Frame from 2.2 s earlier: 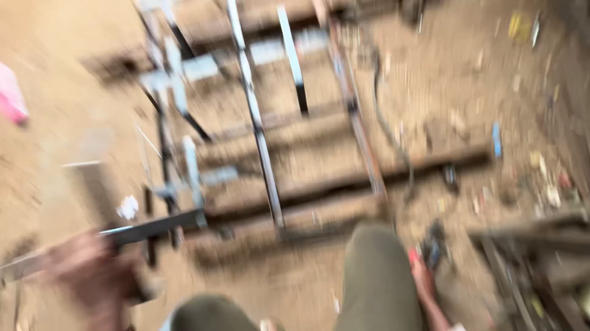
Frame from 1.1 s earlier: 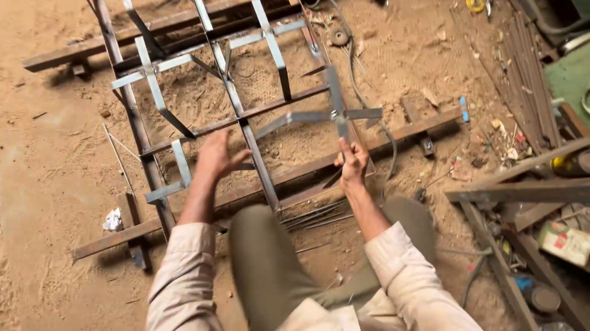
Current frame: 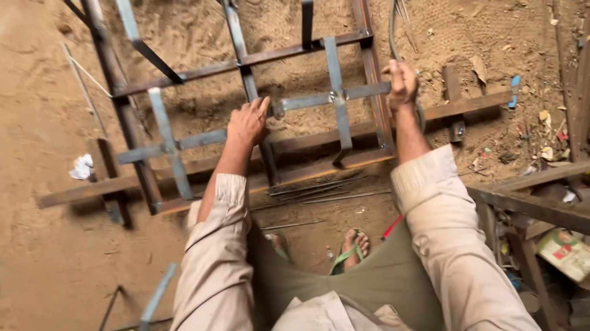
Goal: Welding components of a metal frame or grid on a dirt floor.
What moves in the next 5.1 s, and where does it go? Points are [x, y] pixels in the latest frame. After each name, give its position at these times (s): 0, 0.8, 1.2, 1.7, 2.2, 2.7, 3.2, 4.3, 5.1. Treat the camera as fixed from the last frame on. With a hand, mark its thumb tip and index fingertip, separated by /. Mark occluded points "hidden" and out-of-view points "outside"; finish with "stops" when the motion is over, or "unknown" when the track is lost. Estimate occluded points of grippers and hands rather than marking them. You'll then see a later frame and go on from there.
cross-shaped bent steel bracket: [337, 96] [325, 101] [321, 101] [328, 100] [323, 101] [324, 112] [328, 109] stops
left hand: [261, 116]/[262, 98] [265, 118]/[260, 107] [267, 125]/[257, 114] [269, 120]/[261, 111] [262, 115]/[258, 112] [265, 131]/[257, 127] [269, 130]/[262, 124] [271, 135]/[259, 124] [268, 130]/[257, 125]
right hand: [396, 62]/[390, 66] [374, 73]/[377, 86] [367, 79]/[367, 88] [365, 74]/[369, 82] [364, 75]/[362, 78] [382, 72]/[378, 86] [373, 64]/[372, 82] [317, 72]/[321, 78] [316, 71]/[319, 77]

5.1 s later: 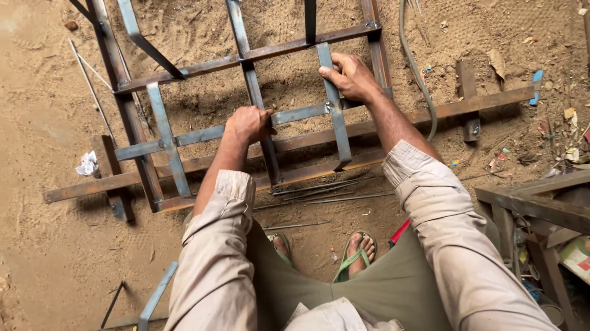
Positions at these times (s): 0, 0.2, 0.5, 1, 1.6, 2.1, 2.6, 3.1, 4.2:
left hand: [271, 129]/[260, 124] [275, 133]/[267, 120] [279, 132]/[269, 124] [282, 129]/[272, 124] [280, 137]/[271, 129] [277, 136]/[266, 131] [277, 138]/[266, 131] [265, 131]/[260, 125] [330, 180]/[338, 169]
right hand: [322, 70]/[325, 76] [321, 70]/[325, 74] [325, 68]/[329, 74] [330, 66]/[332, 71] [329, 71]/[333, 75] [328, 69]/[332, 63] [386, 34]/[383, 44] [409, 103]/[402, 88] [380, 107]/[381, 99]

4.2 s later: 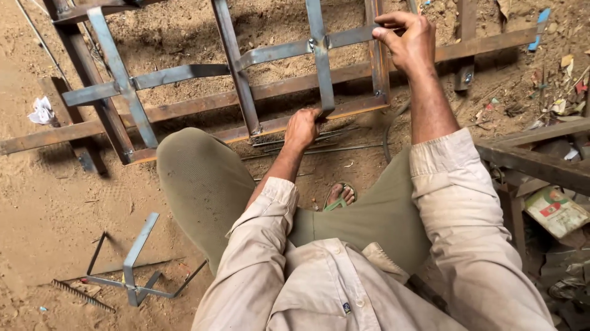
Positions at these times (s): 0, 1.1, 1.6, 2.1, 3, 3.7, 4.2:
cross-shaped bent steel bracket: [318, 44] [329, 44] [326, 50] [321, 45] [304, 51] [315, 39] [307, 36]
left hand: [315, 122]/[325, 110] [338, 58]/[335, 62] [335, 57]/[333, 62] [331, 58]/[331, 62] [317, 61]/[317, 70] [325, 51]/[320, 58] [318, 50]/[313, 62]
right hand: [377, 34]/[379, 23] outside unknown

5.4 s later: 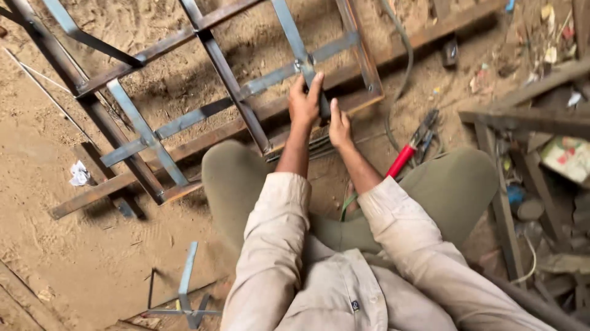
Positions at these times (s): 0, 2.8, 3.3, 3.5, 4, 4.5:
cross-shaped bent steel bracket: [303, 63] [311, 23] [279, 12] [274, 18] [278, 18] [277, 24]
red-handled welding electrode holder: [410, 149] hidden hidden hidden outside outside
left hand: [319, 76]/[315, 81] [329, 66]/[327, 83] [295, 59]/[317, 76] [291, 68]/[313, 82] [310, 82]/[311, 90] [307, 86]/[310, 95]

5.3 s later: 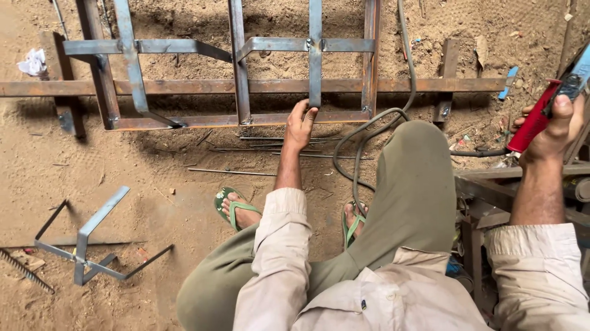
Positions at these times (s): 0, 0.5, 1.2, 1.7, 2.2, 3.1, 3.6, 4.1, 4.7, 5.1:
cross-shaped bent steel bracket: [315, 45] [301, 50] [303, 51] [284, 52] [268, 64] [267, 64] [262, 62] [259, 65] [260, 68] [259, 73]
red-handled welding electrode holder: [548, 105] [521, 108] [530, 87] [507, 128] [453, 149] stops
left hand: [313, 109]/[314, 102] [299, 97]/[299, 95] [303, 91]/[303, 117] [280, 91]/[299, 114] [267, 101]/[260, 113] [256, 108]/[260, 119] [253, 107]/[257, 116] [251, 108]/[252, 114] [254, 108]/[252, 110] [261, 98]/[256, 99]
right hand: [564, 98]/[554, 90] [511, 101]/[513, 100] [506, 92]/[527, 95] [526, 117]/[560, 121] [359, 93]/[359, 85] [282, 141]/[286, 137] [278, 140]/[282, 138] [277, 141]/[279, 140] [277, 144]/[277, 142] [264, 137]/[263, 129]

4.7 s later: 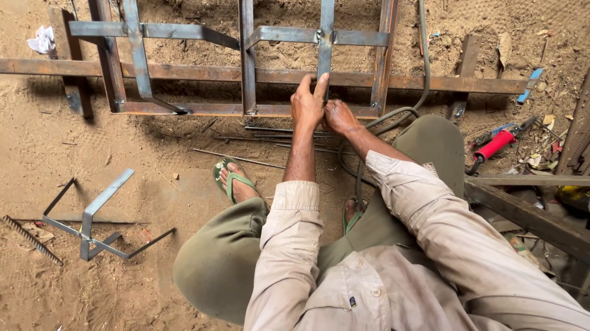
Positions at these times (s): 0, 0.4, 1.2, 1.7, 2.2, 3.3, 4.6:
cross-shaped bent steel bracket: [325, 37] [324, 42] [323, 38] [320, 33] [318, 31] [307, 42] [302, 42]
red-handled welding electrode holder: [502, 139] [502, 139] [507, 133] [510, 129] [515, 130] [411, 101] [396, 100]
left hand: [325, 76]/[315, 80] [330, 66]/[322, 68] [329, 63]/[318, 66] [322, 55]/[317, 55] [320, 54]/[317, 58] [302, 65]/[291, 55] [299, 63]/[293, 55]
right hand: [325, 118]/[325, 116] [315, 110]/[315, 102] [452, 57]/[457, 50] [500, 126]/[501, 132] [505, 126]/[511, 134] [426, 114]/[417, 99] [405, 114]/[401, 99]

